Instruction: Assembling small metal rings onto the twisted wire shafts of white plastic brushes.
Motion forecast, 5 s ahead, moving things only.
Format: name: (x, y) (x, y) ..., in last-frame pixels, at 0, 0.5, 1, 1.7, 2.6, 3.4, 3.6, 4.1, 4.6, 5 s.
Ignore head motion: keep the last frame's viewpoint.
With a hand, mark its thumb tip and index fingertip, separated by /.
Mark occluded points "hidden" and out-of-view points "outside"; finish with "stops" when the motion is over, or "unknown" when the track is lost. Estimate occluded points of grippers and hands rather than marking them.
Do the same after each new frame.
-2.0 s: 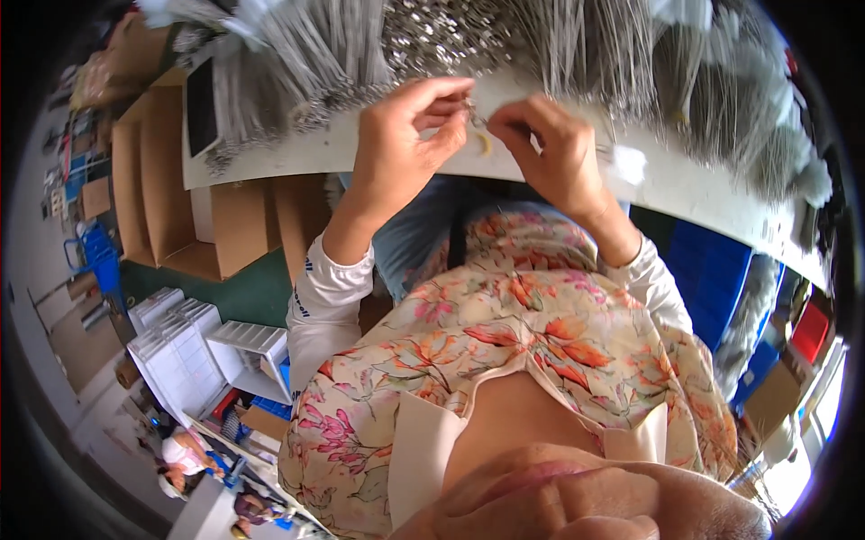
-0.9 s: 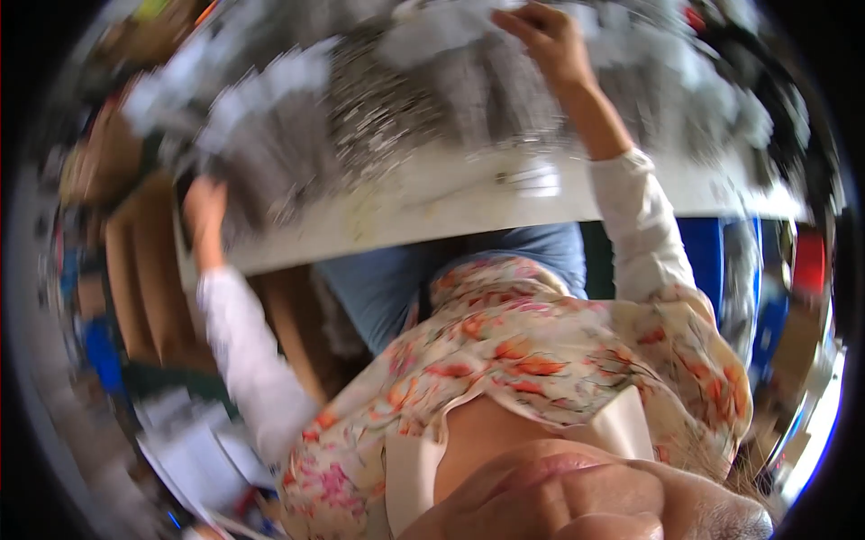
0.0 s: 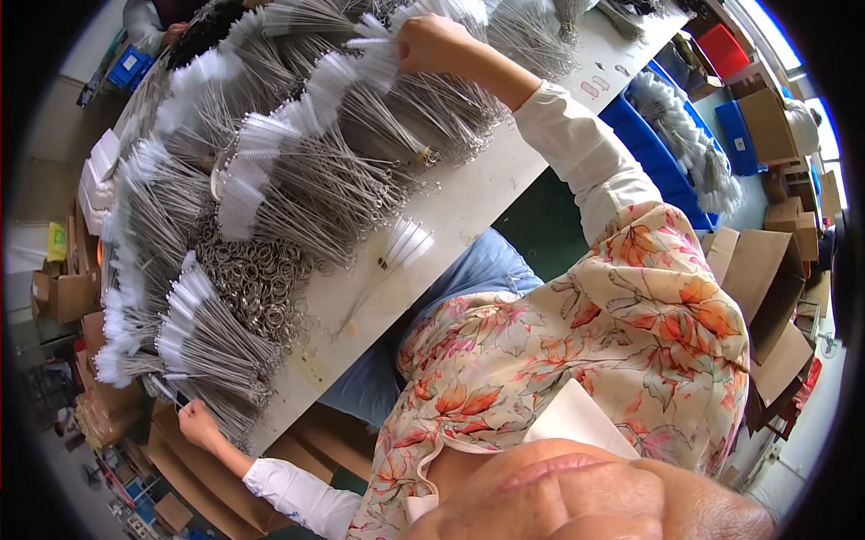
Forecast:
bunch of white wire brushes: (387, 262) (387, 262) (387, 262) (387, 262) (395, 250) (402, 294) (361, 334) (395, 325) (357, 349) (354, 351)
metal split ring: (334, 335) (334, 335) (334, 335) hidden (333, 317) (340, 345) (332, 341) (327, 331) (320, 334) (320, 346)
bunch of thin white wire brushes: (169, 393) (163, 398) (208, 338) (360, 292) (543, 151) (360, 353) (352, 355) (367, 356) (322, 347) (322, 363)
left hand: (197, 403)/(197, 404) (177, 404)/(176, 395) (232, 353)/(230, 326) (360, 313)/(326, 303) (319, 336)/(316, 337) (324, 366)/(317, 353) (323, 368)/(293, 352) (313, 362)/(291, 352) (294, 356)/(299, 343) (298, 374)/(305, 357)
right hand: (405, 61)/(407, 53) (517, 3)/(522, 1) (366, 27)/(350, 62) (311, 239)/(301, 257) (475, 175)/(469, 173) (362, 353)/(358, 346) (354, 363)/(356, 361) (329, 355)/(325, 348) (330, 349)/(329, 344) (328, 364)/(326, 357)

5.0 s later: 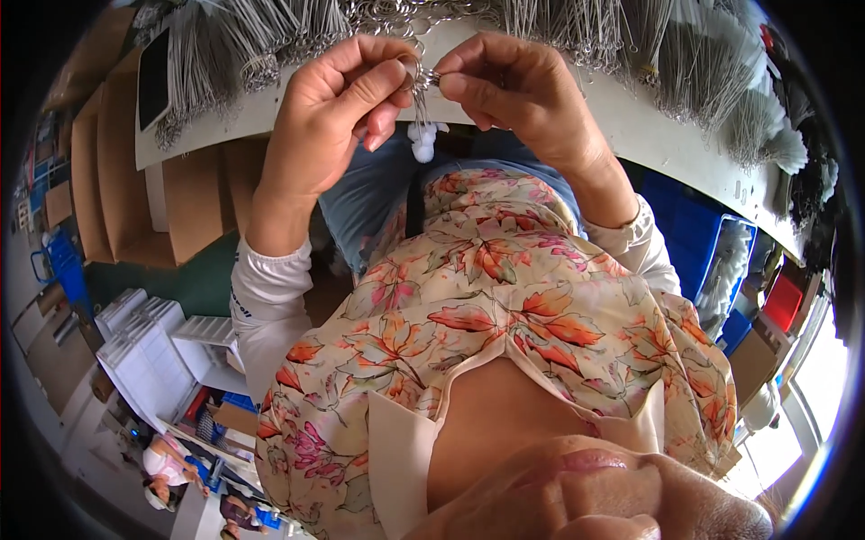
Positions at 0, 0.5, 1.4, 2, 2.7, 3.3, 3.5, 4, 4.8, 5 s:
bunch of white wire brushes: (422, 119) (358, 114) hidden hidden hidden hidden hidden hidden hidden hidden
metal split ring: (412, 74) (299, 87) hidden hidden hidden hidden hidden hidden hidden hidden
bunch of thin white wire brushes: (432, 81) (375, 148) hidden hidden hidden hidden hidden hidden hidden hidden
left hand: (392, 60)/(416, 57) (274, 76)/(298, 69) (301, 178)/(305, 173) outside unknown
right hand: (445, 87)/(440, 81) (351, 108)/(346, 99) (423, 110)/(422, 109) unknown

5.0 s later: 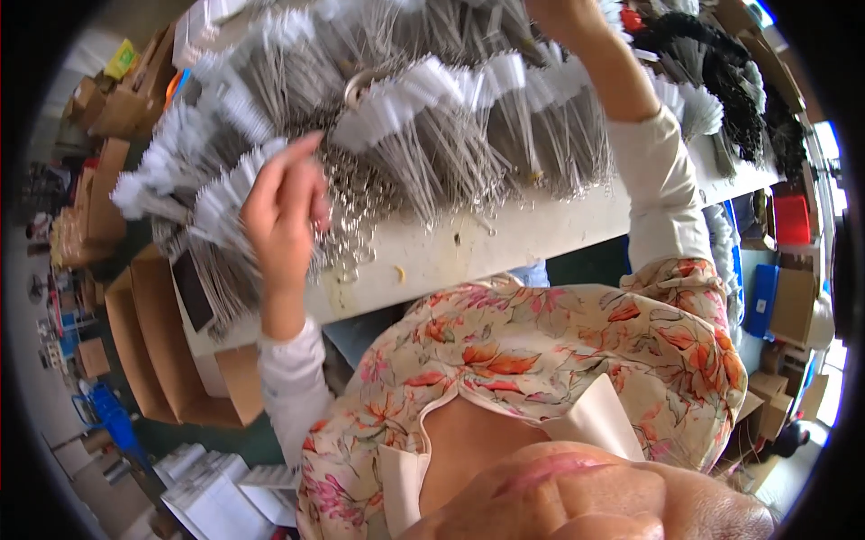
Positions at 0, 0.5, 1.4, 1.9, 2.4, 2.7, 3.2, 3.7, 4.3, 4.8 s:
bunch of white wire brushes: (268, 146) (397, 271) (581, 204) (553, 213) (449, 209) (400, 225) (449, 192) (347, 220) (350, 237) (439, 254)
metal split ring: hidden hidden hidden hidden (364, 192) (353, 213) (338, 243) (327, 228) (328, 245) (375, 288)
left hand: (298, 168)/(309, 149) (373, 203)/(377, 198) (448, 271)/(440, 243) (396, 215)/(395, 199) (358, 190)/(356, 183) (343, 216)/(347, 209) (332, 253)/(324, 228) (321, 249)/(308, 223) (320, 254)/(314, 230) (230, 244)/(233, 250)
right hand: outside (406, 158)/(386, 162) (500, 241)/(504, 239) (488, 249)/(485, 246) (417, 217)/(416, 212) (363, 240)/(359, 227) (362, 269)/(351, 265) (335, 225)/(333, 235) (351, 255)/(350, 254) (383, 239)/(382, 233)

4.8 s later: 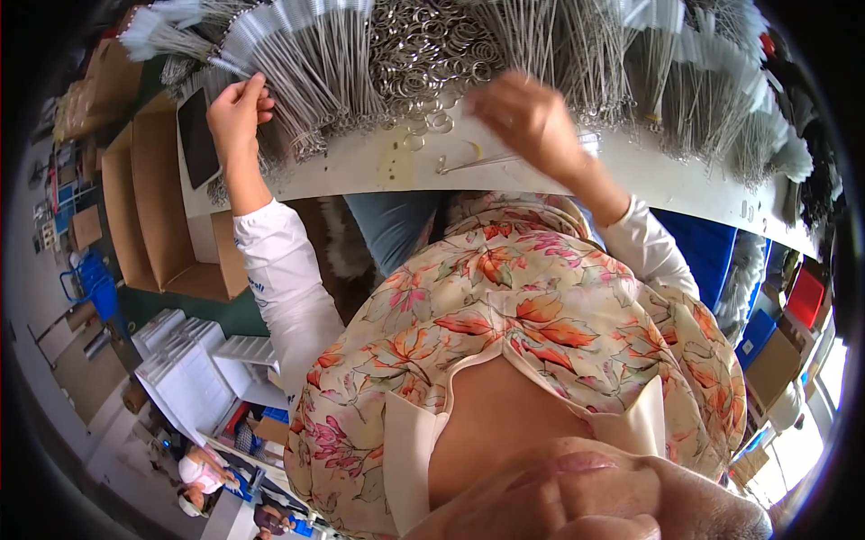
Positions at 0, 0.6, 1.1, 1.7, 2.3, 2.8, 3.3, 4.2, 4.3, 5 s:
bunch of white wire brushes: (520, 155) (520, 155) (520, 155) (520, 155) (520, 155) (520, 155) (520, 155) (593, 166) (585, 160) (521, 155)
metal split ring: (442, 165) (442, 165) (442, 165) (442, 165) (442, 165) hidden hidden (441, 147) (443, 138) (487, 114)
bunch of thin white wire brushes: (236, 72) (212, 68) (167, 99) (190, 63) (353, 5) (480, 152) (496, 120) (557, 151) (562, 147) (518, 113)
left hand: (262, 75)/(263, 83) (220, 86)/(214, 92) (189, 104)/(189, 95) (205, 76)/(217, 63) (356, 40)/(380, 28) (517, 68)/(517, 48) (549, 207)/outside (444, 150)/(437, 154) (444, 144)/(439, 144) (477, 125)/(483, 82)
right hand: (477, 112)/(479, 105) outside (717, 73)/(717, 74) (784, 118)/(779, 114) unknown

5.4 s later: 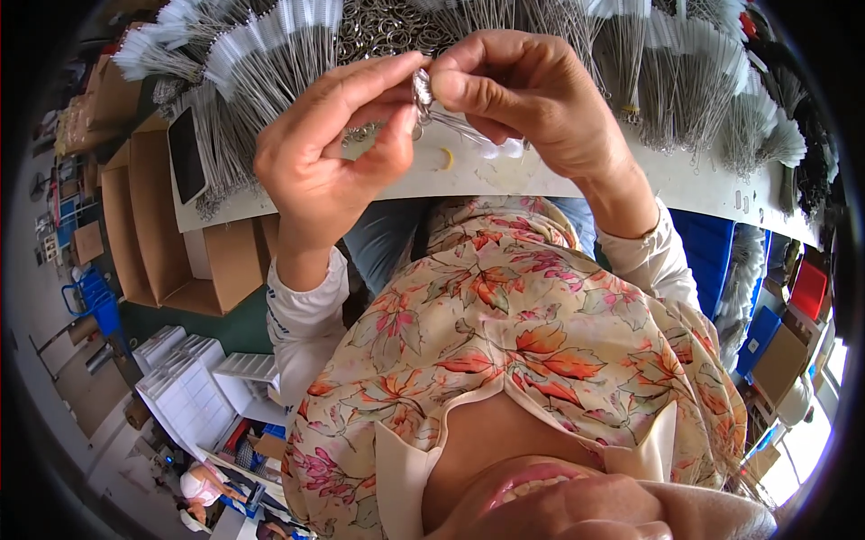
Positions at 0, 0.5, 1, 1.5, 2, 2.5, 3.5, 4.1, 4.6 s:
bunch of white wire brushes: (466, 132) (466, 130) (418, 101) (440, 106) (309, 172) (330, 264) hidden hidden hidden
metal split ring: (419, 97) (419, 71) (413, 50) (396, 61) (229, 165) hidden hidden hidden hidden
bunch of thin white wire brushes: (473, 121) (474, 122) (444, 66) (453, 105) (306, 179) (328, 266) hidden hidden hidden
left hand: (404, 101)/(404, 56) (399, 80)/(413, 30) (386, 38)/(412, 27) (371, 47)/(395, 27) (195, 144)/(221, 127) (356, 229)/(356, 229) outside outside outside
right hand: (440, 87)/(430, 93) (452, 98)/(443, 97) (463, 71)/(449, 70) (440, 61)/(426, 59) (355, 133)/(343, 114) (419, 176)/(413, 168) outside outside outside

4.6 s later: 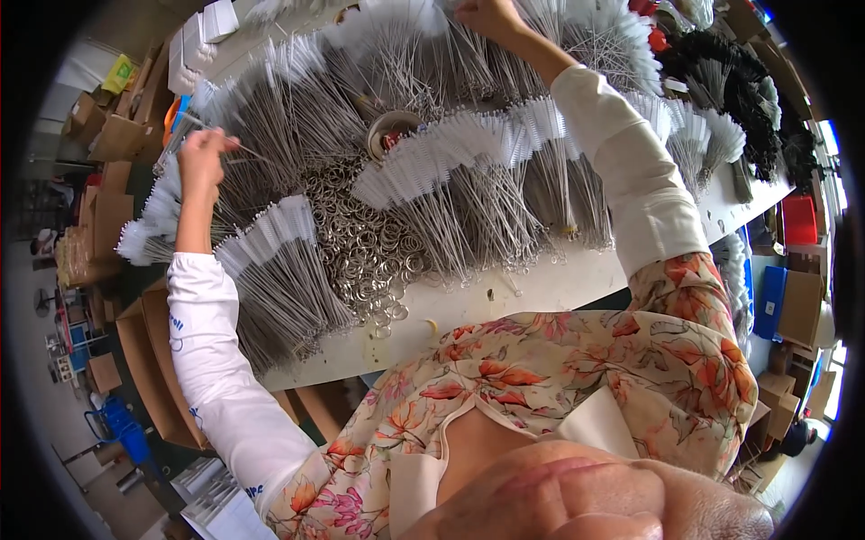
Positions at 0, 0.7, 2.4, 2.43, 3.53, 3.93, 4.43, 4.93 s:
bunch of white wire brushes: (216, 135) (196, 300) (346, 267) (339, 262) (477, 331) (500, 339) (527, 287) (504, 290)
metal split ring: hidden hidden hidden hidden hidden hidden (387, 255) (399, 312)
left hand: (223, 135)/(225, 141) (204, 322)/(222, 305) (367, 284)/(379, 269) (359, 283)/(370, 265) (457, 411)/(409, 302) (466, 347)/(462, 335) (391, 257)/(386, 254) (392, 318)/(392, 297)
right hand: (456, 15)/(459, 15) (599, 6)/outside (384, 236)/(388, 240) (392, 222)/(389, 232) (418, 357)/(411, 354) (485, 345)/(485, 347) (472, 289)/(467, 284) (427, 329)/(417, 327)

